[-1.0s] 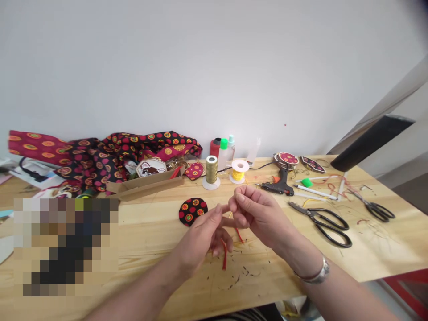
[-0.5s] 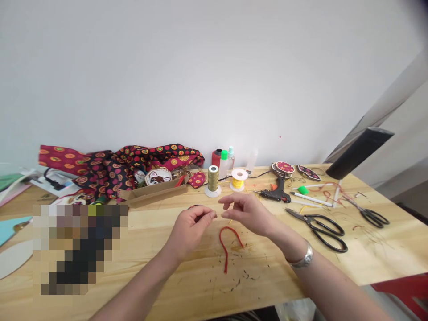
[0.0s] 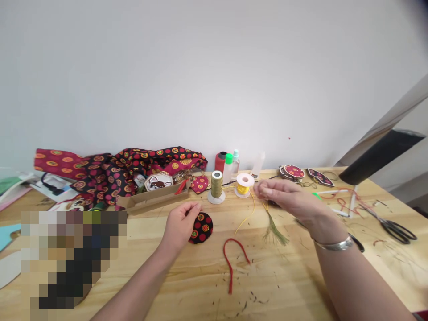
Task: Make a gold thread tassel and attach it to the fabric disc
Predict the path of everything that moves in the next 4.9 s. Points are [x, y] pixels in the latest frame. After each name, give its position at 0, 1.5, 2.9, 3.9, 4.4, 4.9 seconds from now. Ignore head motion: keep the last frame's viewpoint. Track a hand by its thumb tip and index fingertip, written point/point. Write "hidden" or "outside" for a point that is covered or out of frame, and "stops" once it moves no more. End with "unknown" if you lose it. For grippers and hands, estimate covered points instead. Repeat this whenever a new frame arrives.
short red cord: [227, 241] [226, 247] hidden [248, 199] stops
thin gold thread strand: [229, 196] [210, 210] [240, 227] [230, 231] [226, 231] [222, 226]
left hand: [202, 203]/[203, 210] [207, 208]/[212, 210] [236, 257]/[242, 264] [225, 230]/[228, 221] [223, 225]/[220, 236] [217, 219]/[214, 232]
right hand: [263, 190]/[261, 197] [235, 239]/[235, 244] [240, 200]/[241, 208] [232, 233]/[237, 240] [230, 236]/[230, 239] [233, 230]/[238, 235]

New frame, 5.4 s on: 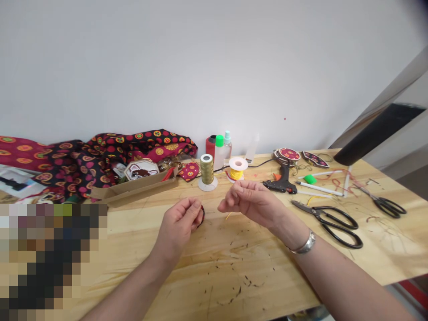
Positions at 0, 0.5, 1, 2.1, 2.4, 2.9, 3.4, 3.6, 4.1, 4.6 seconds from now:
thin gold thread strand: [211, 208] [212, 205] [217, 196] [226, 189] [231, 190] [232, 192] [215, 212] [212, 216] [213, 211] [211, 207]
left hand: [203, 200]/[200, 216] [202, 200]/[199, 214] [200, 199]/[197, 214] [203, 199]/[200, 211] [207, 206]/[205, 216] [207, 209]/[205, 218] [209, 212]/[209, 220] [209, 212]/[209, 222] [206, 207]/[210, 211] [200, 201]/[204, 204]
right hand: [239, 190]/[240, 200] [231, 200]/[225, 193] [240, 188]/[239, 196] [252, 173]/[265, 184] [259, 169]/[262, 179] [261, 170]/[264, 181] [227, 200]/[215, 184] [216, 218]/[204, 196] [221, 212]/[216, 219] [222, 208]/[220, 215]

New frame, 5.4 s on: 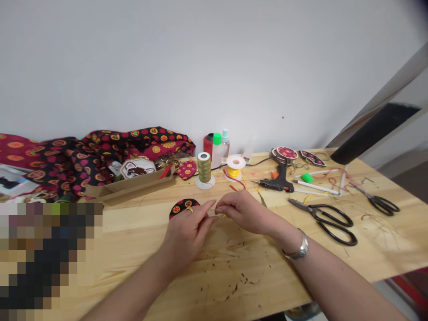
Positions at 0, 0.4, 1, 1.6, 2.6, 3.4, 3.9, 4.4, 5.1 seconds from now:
large black scissors: [322, 217] [322, 217] [322, 217] [322, 217] [322, 217] [322, 217] [322, 217] [318, 218] [223, 210]
thin gold thread strand: [215, 212] [215, 213] [225, 192] [225, 191] [215, 198] [214, 217] [220, 210] [213, 216] [212, 209]
left hand: [211, 216]/[214, 202] [206, 219]/[214, 210] [197, 203]/[199, 207] [202, 207]/[206, 211] [198, 206]/[202, 189] [215, 220]/[222, 224] [209, 211]/[211, 220] [210, 214]/[212, 220] [208, 206]/[214, 207]
right hand: [221, 208]/[218, 218] [219, 210]/[216, 220] [250, 182]/[260, 190] [251, 175]/[247, 181] [225, 200]/[225, 207] [221, 215]/[221, 222] [313, 204]/[299, 205] [329, 222]/[317, 215] [213, 214]/[230, 214]

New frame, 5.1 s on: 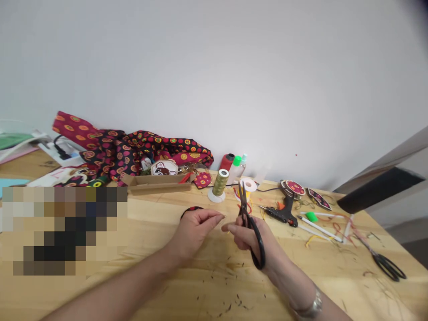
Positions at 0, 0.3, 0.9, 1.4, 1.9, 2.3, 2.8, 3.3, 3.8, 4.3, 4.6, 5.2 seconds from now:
large black scissors: [248, 221] [254, 212] [268, 206] [274, 204] [254, 225] [258, 220] [256, 221] [256, 222] [254, 225] [246, 233] [248, 231] [252, 223]
thin gold thread strand: [224, 221] [229, 222] [236, 219] [236, 218] [228, 225] [230, 228] [229, 230] [230, 230] [218, 209] [217, 205] [219, 210] [221, 211]
left hand: [223, 217]/[225, 220] [226, 225]/[230, 229] [227, 228]/[230, 230] [227, 231]/[223, 241] [229, 226]/[233, 216] [228, 232]/[224, 244] [233, 238]/[233, 242] [232, 235]/[237, 237] [217, 212]/[217, 215] [216, 207]/[216, 209] [217, 212]/[219, 217] [217, 215]/[218, 220]
right hand: [228, 225]/[240, 230] [232, 218]/[242, 218] [244, 210]/[253, 211] [248, 206]/[258, 208] [230, 228]/[238, 228] [233, 224]/[241, 224] [229, 228]/[237, 226] [228, 228]/[237, 227] [244, 233]/[239, 243] [240, 230]/[236, 258] [241, 228]/[236, 258] [243, 222]/[246, 247]

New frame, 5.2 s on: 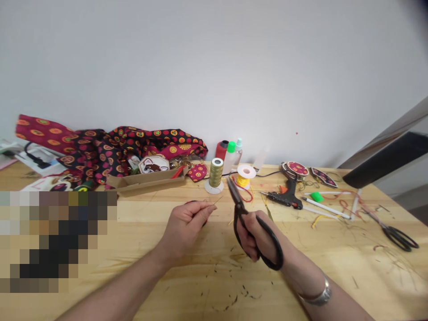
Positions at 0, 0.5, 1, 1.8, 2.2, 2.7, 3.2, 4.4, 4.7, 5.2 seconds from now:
large black scissors: [246, 218] [256, 209] [250, 213] [264, 205] [286, 192] [256, 222] [243, 242] [223, 286] [222, 294] [250, 267]
thin gold thread strand: [217, 203] [227, 215] [227, 218] [234, 215] [232, 198] [230, 222] [220, 213] [219, 234] [219, 238] [215, 238]
left hand: [213, 208]/[215, 213] [222, 220]/[229, 225] [223, 222]/[230, 226] [223, 220]/[224, 212] [202, 199]/[203, 194] [231, 222]/[243, 237] [222, 215]/[222, 218] [223, 216]/[223, 216] [223, 216]/[223, 217] [223, 216]/[221, 222]
right hand: [240, 214]/[246, 239] [229, 220]/[234, 206] [229, 220]/[231, 219] [242, 210]/[245, 216] [257, 195]/[261, 202] [237, 222]/[239, 229] [233, 244]/[241, 249] [235, 283]/[240, 285] [231, 296]/[243, 293] [234, 282]/[247, 281]

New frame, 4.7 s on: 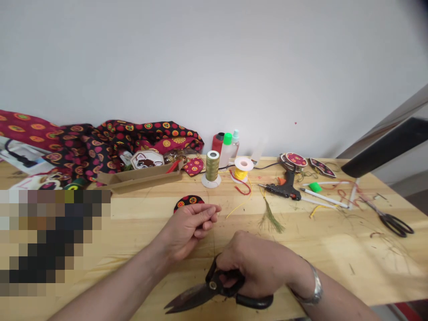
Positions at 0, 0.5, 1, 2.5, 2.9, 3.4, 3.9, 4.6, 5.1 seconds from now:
large black scissors: [219, 287] [246, 260] [248, 206] [241, 204] [216, 141] [208, 74] [229, 130] [258, 207] [250, 223]
thin gold thread strand: [215, 232] [212, 233] [224, 223] [223, 214] [202, 180] [205, 152] [268, 115] [214, 203] [212, 200]
left hand: [219, 210]/[220, 211] [219, 210]/[217, 216] [223, 222]/[223, 231] [221, 216]/[223, 222] [203, 197]/[204, 202] [198, 193]/[199, 198] [203, 197]/[203, 204] [212, 202]/[212, 207] [211, 201]/[212, 203]
right hand: [229, 288]/[240, 286] [230, 276]/[244, 274] [228, 227]/[219, 215] [225, 210]/[226, 210] [201, 167]/[204, 168] [202, 101]/[208, 107] unknown

